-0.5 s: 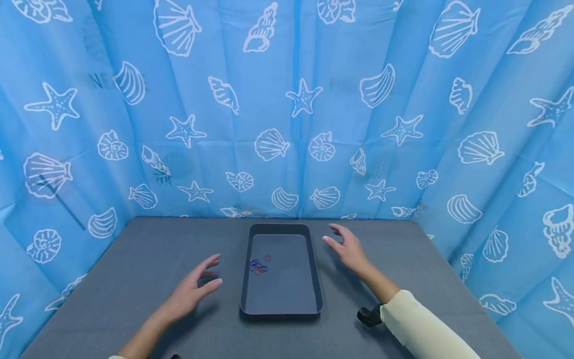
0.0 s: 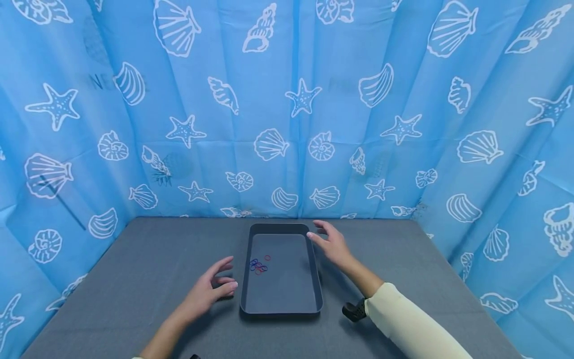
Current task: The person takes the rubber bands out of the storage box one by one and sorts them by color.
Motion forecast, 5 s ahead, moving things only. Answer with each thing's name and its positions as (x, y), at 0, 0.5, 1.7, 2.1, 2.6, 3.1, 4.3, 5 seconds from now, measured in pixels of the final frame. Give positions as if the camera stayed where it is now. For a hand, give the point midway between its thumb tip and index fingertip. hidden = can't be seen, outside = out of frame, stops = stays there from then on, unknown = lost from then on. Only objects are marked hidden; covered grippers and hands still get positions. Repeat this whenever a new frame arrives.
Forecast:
red rubber band: (267, 257) (267, 257) (267, 257) (267, 257) (266, 257) (266, 260) (274, 251) (301, 248)
left hand: (240, 269) (246, 271) (250, 278) stops
right hand: (316, 228) (301, 226) (274, 243) (273, 251) (272, 254) (271, 258) (280, 248) (307, 245)

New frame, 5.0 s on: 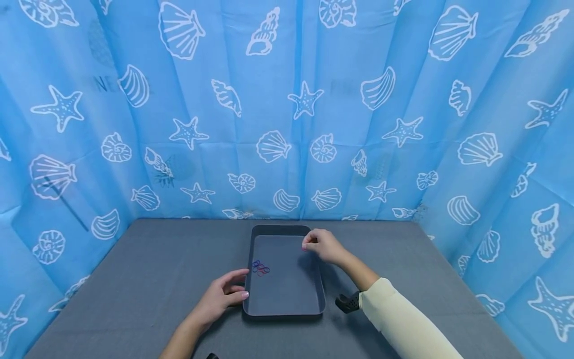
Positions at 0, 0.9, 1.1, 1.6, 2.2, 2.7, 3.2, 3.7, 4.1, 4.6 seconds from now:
red rubber band: (303, 249) (328, 251) (326, 249) (327, 245) stops
right hand: (309, 247) (334, 248) (332, 246) (333, 243) (331, 242) (333, 241) (324, 238) (303, 235) (288, 240) (275, 248)

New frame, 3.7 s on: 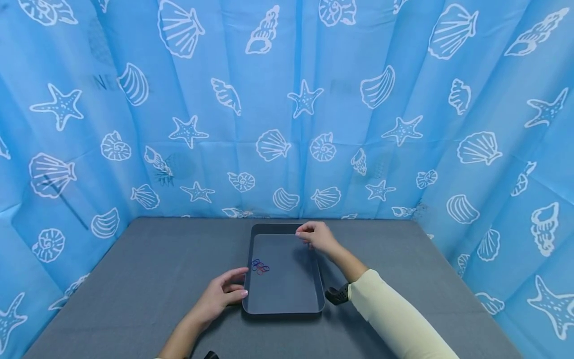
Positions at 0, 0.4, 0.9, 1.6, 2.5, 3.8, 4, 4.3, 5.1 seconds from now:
right hand: (302, 234) (288, 238) (275, 247) (271, 262) stops

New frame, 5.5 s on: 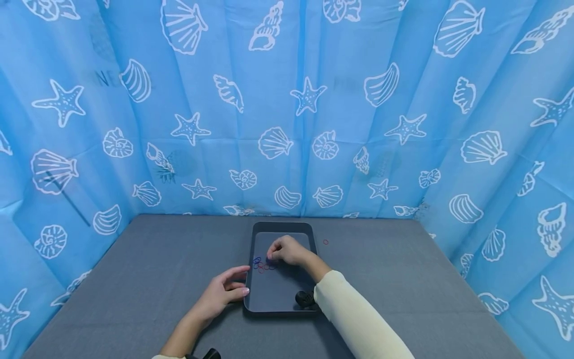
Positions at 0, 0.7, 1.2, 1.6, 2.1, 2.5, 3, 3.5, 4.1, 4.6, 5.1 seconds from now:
blue rubber band: (268, 260) (286, 242) (308, 240) (322, 241) (331, 243) (333, 243) (332, 241) (333, 242) hidden hidden hidden
right hand: (274, 256) (292, 240) (313, 236) (328, 238) (337, 240) (338, 240) (339, 239) (339, 239) (336, 239) (319, 236) (294, 236)

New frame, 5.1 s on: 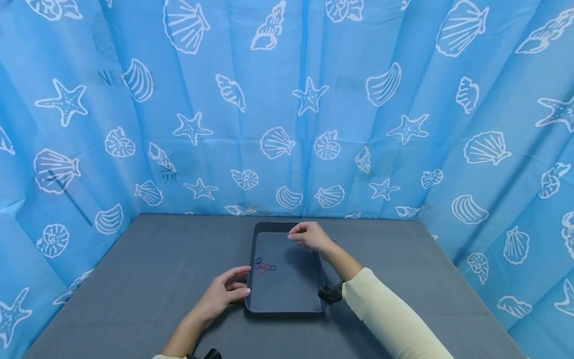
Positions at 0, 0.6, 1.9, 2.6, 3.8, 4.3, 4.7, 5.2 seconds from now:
blue rubber band: (273, 267) (273, 267) (273, 266) (274, 261) (304, 244) (322, 252) (332, 255) (338, 250)
right hand: (295, 236) (284, 250) (278, 266) (281, 258) (310, 239) (329, 247) (338, 252) (343, 248)

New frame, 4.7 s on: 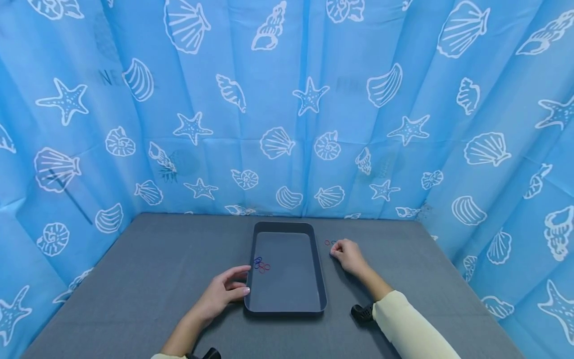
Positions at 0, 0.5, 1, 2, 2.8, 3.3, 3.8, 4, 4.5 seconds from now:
right hand: (338, 252) (343, 248) (344, 247) (343, 242) (324, 228) (303, 230) (290, 238) (285, 244) (274, 254)

